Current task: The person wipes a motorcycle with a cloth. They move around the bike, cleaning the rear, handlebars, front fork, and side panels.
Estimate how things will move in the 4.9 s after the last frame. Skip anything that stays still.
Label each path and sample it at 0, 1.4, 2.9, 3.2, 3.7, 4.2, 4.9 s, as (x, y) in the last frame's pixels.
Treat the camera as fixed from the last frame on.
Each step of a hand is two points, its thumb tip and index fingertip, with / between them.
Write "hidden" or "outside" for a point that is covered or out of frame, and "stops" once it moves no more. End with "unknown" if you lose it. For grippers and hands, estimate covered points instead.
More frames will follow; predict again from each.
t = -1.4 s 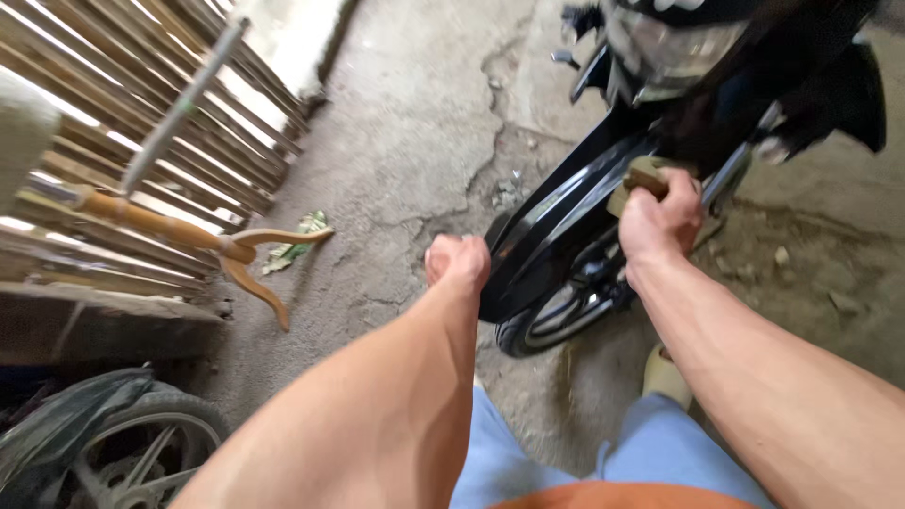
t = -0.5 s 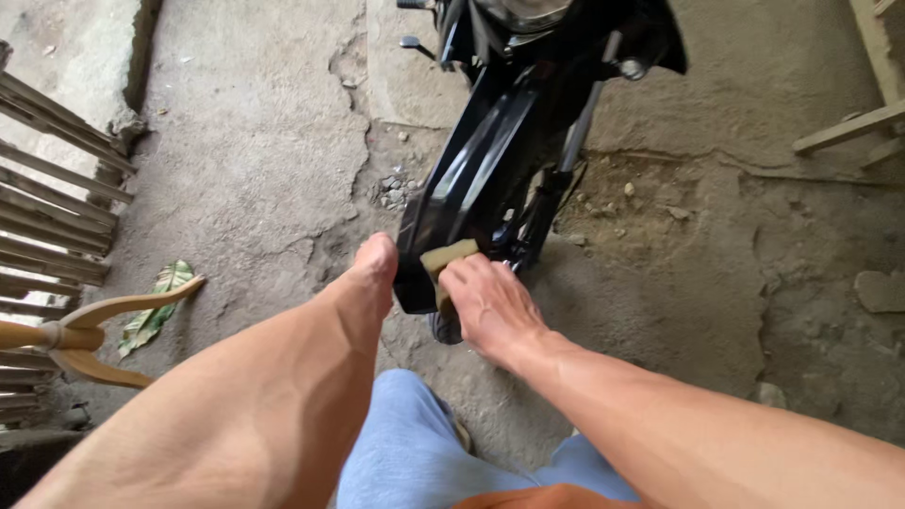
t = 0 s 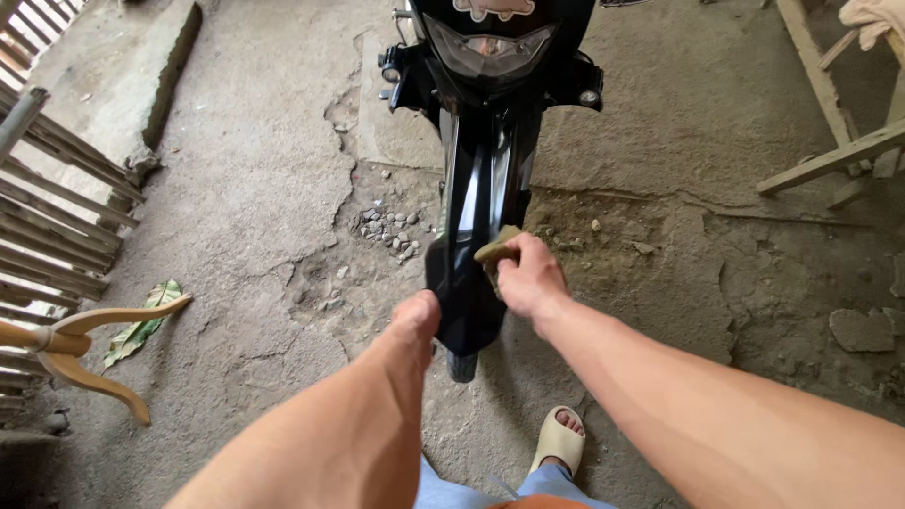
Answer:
olive-green folded cloth: (498, 247) (670, 22) outside outside outside outside (517, 112)
left hand: (425, 294)/(441, 291) (528, 253)/(542, 259) (492, 136)/(507, 146) (491, 140)/(506, 145) (481, 140)/(503, 144) (478, 141)/(496, 141) (475, 141)/(487, 140)
right hand: (505, 265)/(504, 256) (675, 52)/(685, 41) outside outside outside outside (543, 135)/(541, 119)

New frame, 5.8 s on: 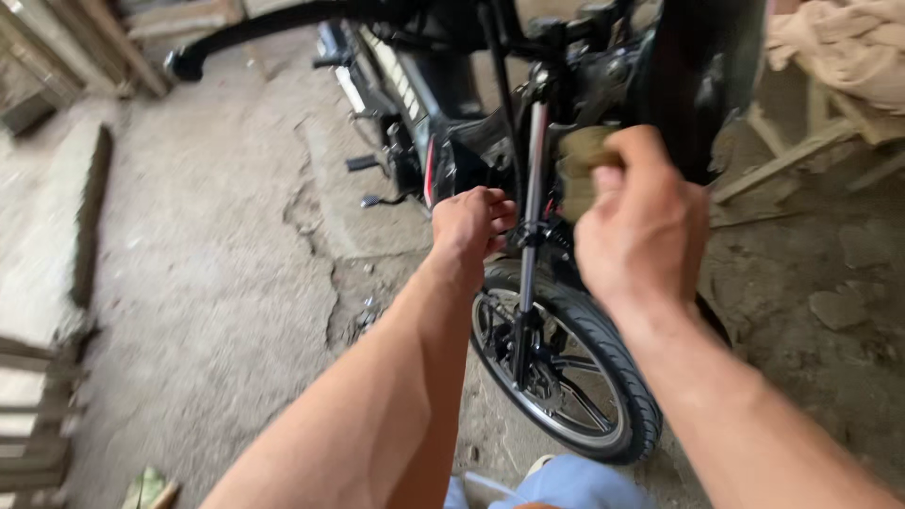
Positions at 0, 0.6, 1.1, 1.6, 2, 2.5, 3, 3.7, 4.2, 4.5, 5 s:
olive-green folded cloth: (587, 163) (468, 187) (509, 145) (566, 124) (516, 58) (492, 96) (533, 70) (480, 123) (471, 68) (465, 33) (601, 17)
left hand: (487, 194)/(501, 191) (410, 216)/(450, 209) (508, 141)/(497, 127) (559, 109)/(571, 108) (514, 72)/(518, 69) (494, 96)/(492, 89) (529, 73)/(539, 69) (464, 109)/(461, 106) outside (535, 53)/(530, 49) (583, 6)/(579, 1)
right hand: (603, 178)/(601, 164) (503, 186)/(481, 173) (489, 256)/(477, 272) (512, 245)/(506, 261) (510, 202)/(500, 219) (516, 223)/(504, 243) (526, 225)/(515, 242) (564, 152)/(541, 170) (625, 81)/(597, 92) (614, 76)/(584, 85) (696, 43)/(660, 50)

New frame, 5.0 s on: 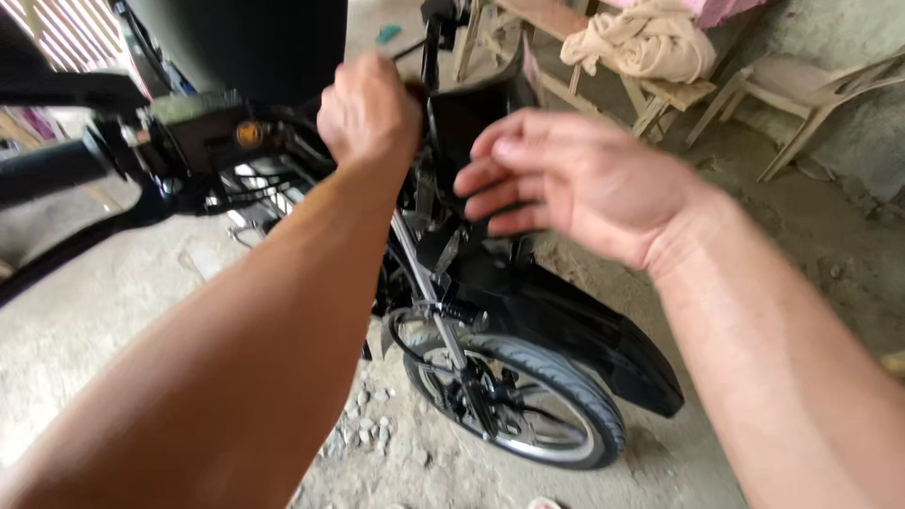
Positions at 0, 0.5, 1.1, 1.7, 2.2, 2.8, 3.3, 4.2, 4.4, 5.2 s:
olive-green folded cloth: (413, 96) (378, 115) (421, 78) (383, 133) (439, 279) (481, 260) (509, 280) (457, 310) (499, 297) (702, 332)
left hand: (391, 94)/(386, 89) (380, 125)/(385, 118) (418, 77)/(425, 72) (376, 120)/(378, 107) (454, 313)/(462, 284) (516, 273)/(480, 266) (532, 293)/(508, 289) (455, 312)/(452, 310) (512, 312)/(500, 295) (659, 351)/(668, 358)
right hand: (492, 139)/(467, 148) (503, 145)/(490, 150) (510, 153)/(499, 154) (511, 173)/(497, 178) (564, 257)/(549, 262) (641, 304)/(622, 306) (667, 301)/(648, 305) (692, 335)/(673, 338) (693, 347)/(674, 350) (723, 336)/(726, 342)

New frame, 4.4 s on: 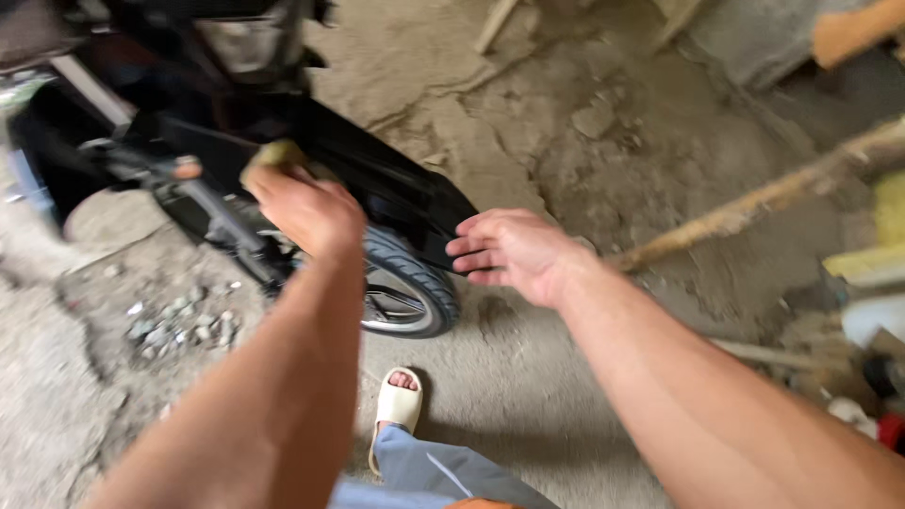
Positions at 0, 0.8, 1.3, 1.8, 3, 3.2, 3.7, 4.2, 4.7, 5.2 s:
olive-green folded cloth: (277, 164) (506, 217) (450, 181) (266, 220) (265, 243) (272, 238) (183, 212) (148, 196) (200, 237) (133, 197)
left hand: (297, 184)/(279, 162) (471, 237)/(477, 244) (270, 278)/(282, 274) (39, 250)/(57, 256) (244, 230)/(254, 221) (243, 249)/(254, 237) (185, 202)/(199, 195) (149, 207)/(138, 205) (243, 252)/(222, 250) (87, 165)/(112, 185)
right hand: (474, 226)/(461, 230) (520, 220)/(529, 228) (441, 208)/(455, 195) (246, 255)/(272, 223) (271, 257)/(274, 229) (266, 254)/(285, 226) (205, 223)/(210, 210) (257, 262)/(265, 250) (269, 269)/(272, 260) (230, 294)/(239, 295)

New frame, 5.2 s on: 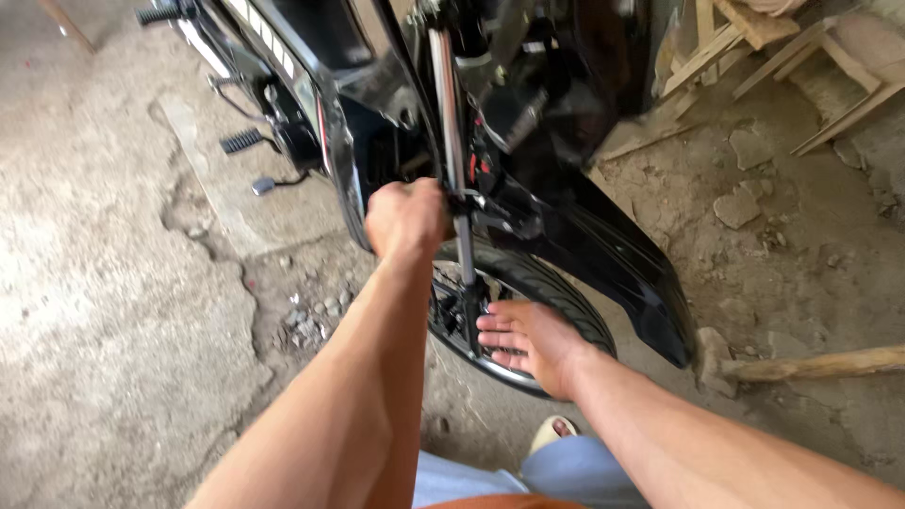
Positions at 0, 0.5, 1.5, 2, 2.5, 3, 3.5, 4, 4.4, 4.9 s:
olive-green folded cloth: (444, 215) (479, 230) (426, 100) (418, 83) (400, 88) (382, 76) (350, 103) (386, 154) (383, 130) (422, 125)
left hand: (427, 185)/(427, 203) (463, 184)/(450, 203) (414, 60)/(423, 70) (418, 58)/(419, 71) (369, 76)/(360, 87) (361, 49)/(337, 62) (311, 108)/(318, 119) (329, 175)/(356, 193) (312, 155)/(314, 130) (350, 147)/(370, 150)
right hand: (500, 308)/(489, 309) (464, 296)/(454, 297) (488, 298)/(472, 299) (491, 303)/(478, 300) (412, 199)/(399, 212) (414, 120)/(393, 123) (363, 131)/(364, 141) (388, 157)/(401, 183) (370, 144)/(408, 158) (389, 185)/(414, 166)

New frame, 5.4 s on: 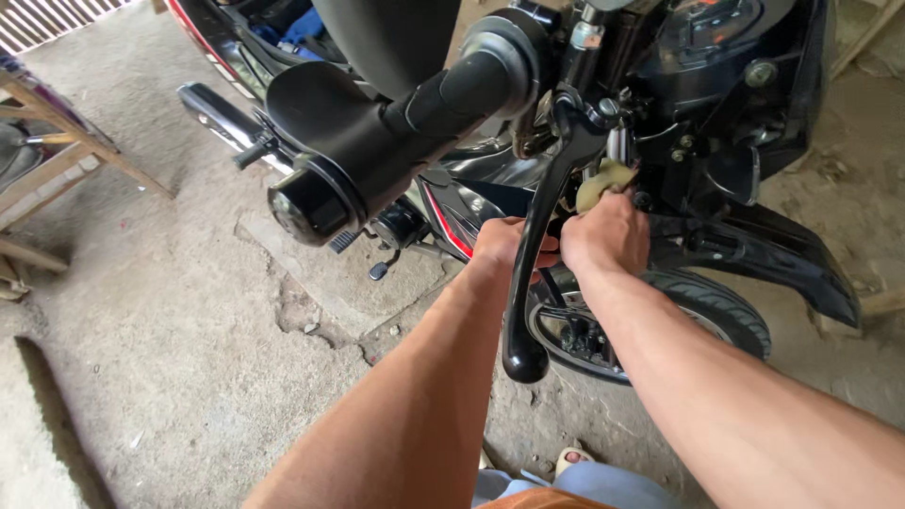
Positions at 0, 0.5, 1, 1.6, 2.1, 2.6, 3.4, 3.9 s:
olive-green folded cloth: (602, 184) (687, 89) (660, 114) (657, 60) outside outside (675, 158) (656, 154)
left hand: (541, 225)/(545, 228) (563, 215)/(568, 216) (595, 204)/(597, 205) (582, 199)/(584, 193) (574, 189)/(578, 182) (588, 184)/(590, 177) (591, 259)/(591, 243) (573, 247)/(575, 241)
right hand: (584, 214)/(598, 206) (688, 130)/(689, 83) (686, 123)/(656, 101) (690, 80)/(650, 72) outside outside (709, 158)/(689, 150) (692, 139)/(684, 136)

